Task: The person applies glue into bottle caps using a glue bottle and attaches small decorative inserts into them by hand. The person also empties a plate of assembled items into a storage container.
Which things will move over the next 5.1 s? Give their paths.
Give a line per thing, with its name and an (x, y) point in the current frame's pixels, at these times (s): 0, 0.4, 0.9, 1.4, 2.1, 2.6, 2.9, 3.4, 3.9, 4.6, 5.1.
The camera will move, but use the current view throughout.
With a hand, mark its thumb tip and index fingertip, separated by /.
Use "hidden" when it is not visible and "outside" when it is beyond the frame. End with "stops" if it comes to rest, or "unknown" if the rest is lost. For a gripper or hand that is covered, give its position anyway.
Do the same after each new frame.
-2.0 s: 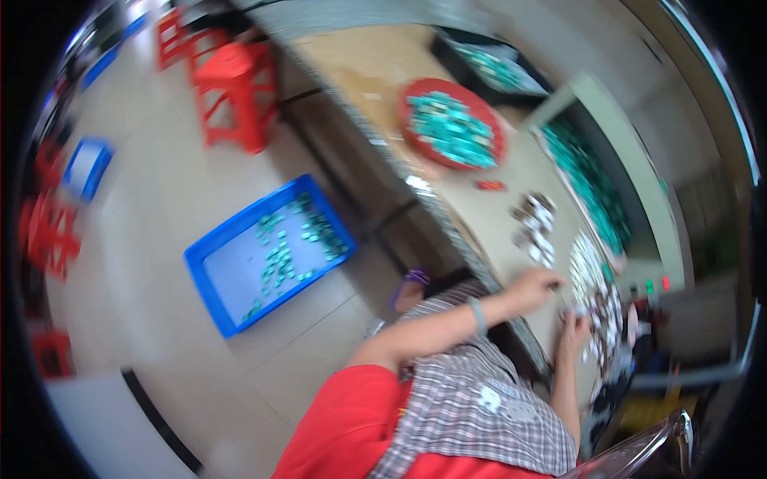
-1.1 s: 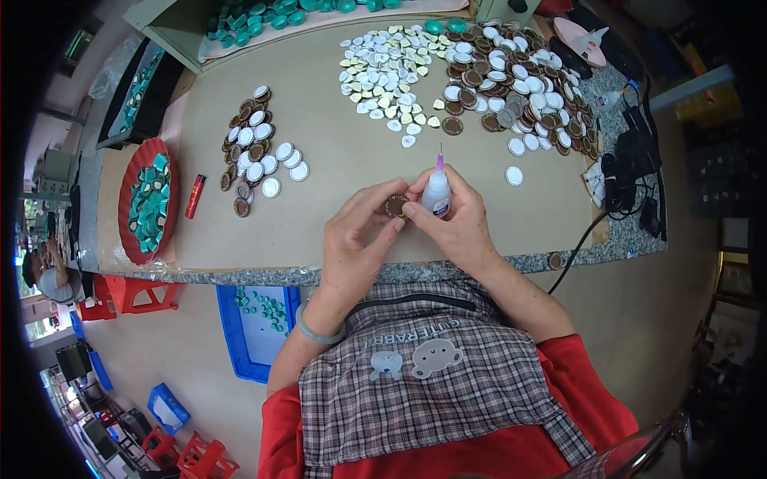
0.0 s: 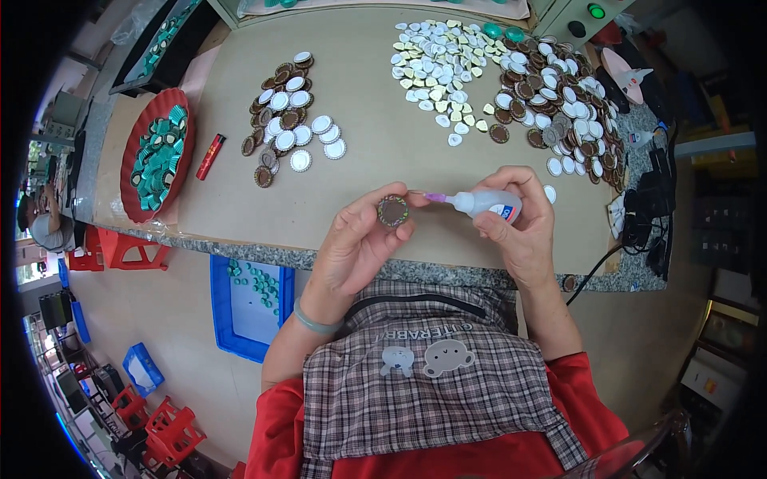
glue bottle with purple nozzle: (485, 204) (491, 197) (490, 219) (487, 220) (483, 228) (481, 231) (478, 233) (496, 222) (503, 162) (489, 143) (482, 199)
round brown cap: (392, 211) (400, 214) (407, 210) (411, 212) (409, 212) (404, 205) (406, 204) (408, 210) (392, 210) (392, 210) (410, 212)
small gold insert: hidden hidden hidden hidden hidden hidden hidden hidden hidden (462, 156) (441, 199)
left hand: (365, 207)/(403, 182) (382, 219)/(406, 187) (389, 219)/(407, 184) (393, 218)/(412, 186) (395, 220)/(410, 185) (395, 219)/(401, 180) (395, 219)/(403, 181) (391, 218)/(408, 186) (375, 222)/(391, 188) (375, 220)/(393, 183) (396, 217)/(413, 188)
right hand: (475, 216)/(481, 179) (481, 209)/(498, 168) (487, 224)/(506, 179) (480, 226)/(504, 182) (471, 237)/(501, 195) (468, 241)/(498, 202) (464, 241)/(490, 200) (480, 236)/(509, 197) (468, 174)/(477, 163) (468, 156)/(469, 152) (448, 198)/(446, 194)

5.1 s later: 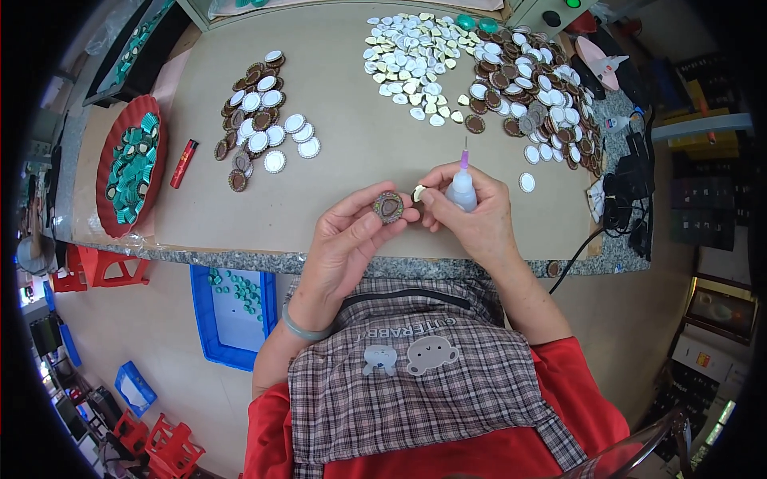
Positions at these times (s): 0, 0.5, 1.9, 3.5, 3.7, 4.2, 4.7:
glue bottle with purple nozzle: (461, 190) (463, 202) (440, 213) (437, 202) (426, 196) (432, 178) (415, 165)
round brown cap: (388, 207) (398, 211) (402, 217) (389, 207) (385, 208) (387, 183) (371, 169)
small gold insert: (419, 193) (410, 217) (403, 218) (388, 207) (384, 210) (388, 184) (373, 170)
left hand: (375, 213)/(390, 183) (388, 221)/(394, 191) (400, 226)/(405, 201) (385, 222)/(383, 182) (382, 220)/(377, 185) (372, 188)/(368, 186) (360, 172)/(358, 174)
right hand: (426, 191)/(424, 187) (422, 211)/(428, 202) (411, 219)/(421, 207) (413, 195)/(400, 207) (395, 210)/(393, 206) (394, 190)/(397, 185) (380, 173)/(385, 176)

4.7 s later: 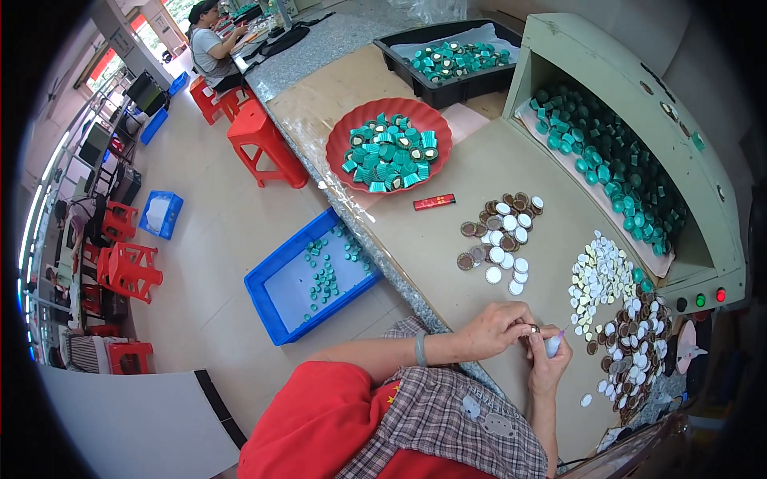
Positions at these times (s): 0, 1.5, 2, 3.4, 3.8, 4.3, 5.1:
round brown cap: (533, 328) (523, 328) (522, 324) (530, 340) (520, 340) (512, 326) (512, 326)
small gold insert: (533, 329) (523, 329) (522, 327) (530, 342) (520, 341) (512, 327) (512, 327)
green bottle cap: hidden (287, 81) (364, 119) hidden hidden hidden hidden
left hand: (530, 326)/(527, 325) (280, 86)/(264, 85) (367, 132)/(362, 106) (525, 342)/(526, 340) (518, 338)/(520, 334) (509, 284)/(525, 277) (515, 255)/(528, 246)

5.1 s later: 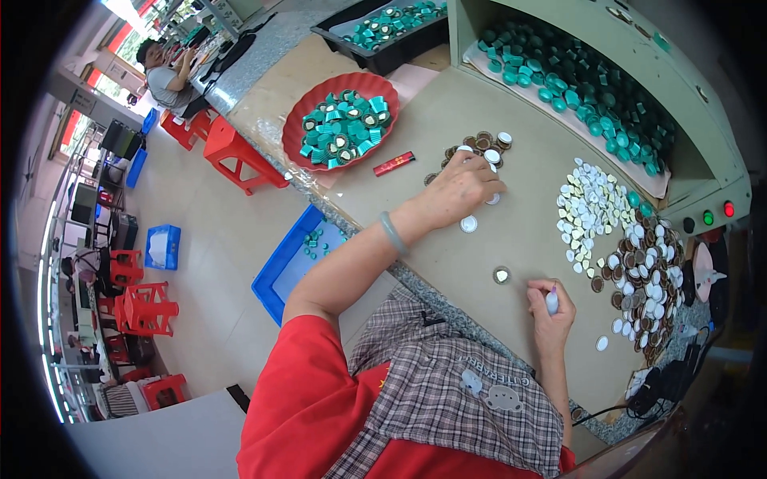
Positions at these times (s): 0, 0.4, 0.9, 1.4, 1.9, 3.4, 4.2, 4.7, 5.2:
round brown cap: hidden hidden hidden hidden hidden (496, 245) (519, 296) (530, 293) (524, 289)
left hand: (490, 200)/(501, 188) (493, 201)/(498, 184) (343, 110)/(341, 98) (326, 113)/(328, 106) (273, 86)/(284, 85) (501, 239)/(509, 233) (514, 287)/(531, 283) (523, 293)/(531, 288) (523, 304)/(537, 292)
right hand: (531, 289)/(533, 287) (530, 290)/(533, 288) (527, 291)/(531, 288) (530, 294)/(532, 290) (530, 287)/(532, 286) (543, 292)/(553, 273) (564, 307)/(567, 291) (556, 312)/(556, 289) (557, 307)/(554, 287)

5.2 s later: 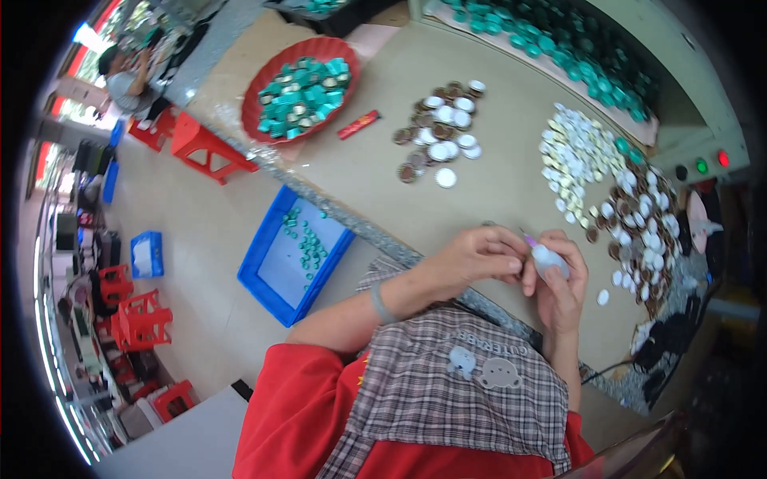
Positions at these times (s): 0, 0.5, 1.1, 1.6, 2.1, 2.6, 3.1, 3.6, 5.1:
glue bottle with purple nozzle: (549, 260) (584, 265) (570, 275) (567, 276) (561, 279) (556, 281) (565, 280) (594, 244) (551, 271)
round brown cap: (514, 245) (506, 241) (507, 242) (506, 241) (505, 240) (506, 237) (504, 242) (489, 236) (510, 260)
left hand: (514, 262)/(528, 248) (488, 238)/(512, 218) (496, 243)/(514, 223) unknown
right hand: (552, 263)/(547, 240) (580, 269)/(597, 238) (562, 283)/(589, 252) (556, 282)/(586, 252) (543, 287)/(581, 259) (540, 288)/(575, 258) (550, 286)/(583, 262) (577, 241)/(589, 232) (522, 266)/(536, 255)

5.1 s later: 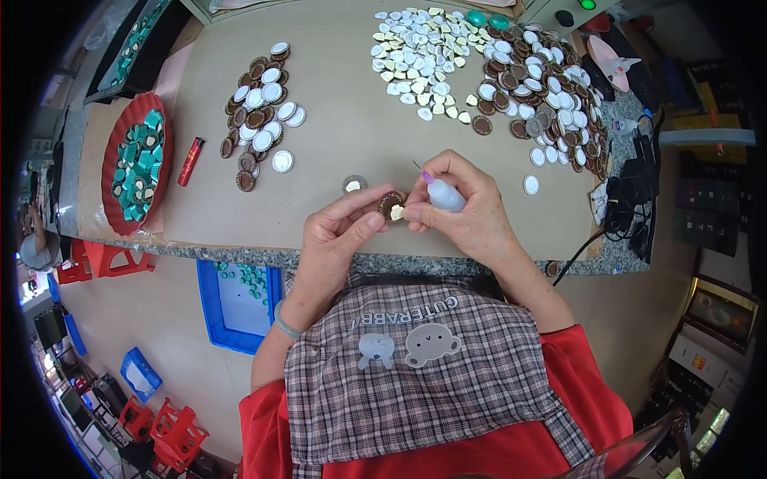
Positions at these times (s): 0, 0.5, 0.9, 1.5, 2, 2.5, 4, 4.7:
glue bottle with purple nozzle: (445, 194) (438, 195) (433, 208) (438, 213) (437, 225) (451, 210) (442, 213) (439, 215)
round brown cap: (392, 206) (395, 209) (395, 212) (400, 215) (400, 218) (406, 212) (397, 219) (405, 220)
left hand: (380, 216)/(386, 187) (391, 224)/(395, 191) (393, 224)/(397, 194) (398, 228)/(400, 199) (397, 228)/(402, 205) (399, 226)/(398, 201) (383, 216)/(392, 200) (387, 229)/(397, 206)
right hand: (407, 207)/(417, 186) (404, 206)/(421, 189) (406, 214)/(417, 198) (409, 217)/(421, 201) (407, 225)/(419, 214) (414, 216)/(417, 212) (415, 219)/(408, 223) (407, 226)/(407, 218)

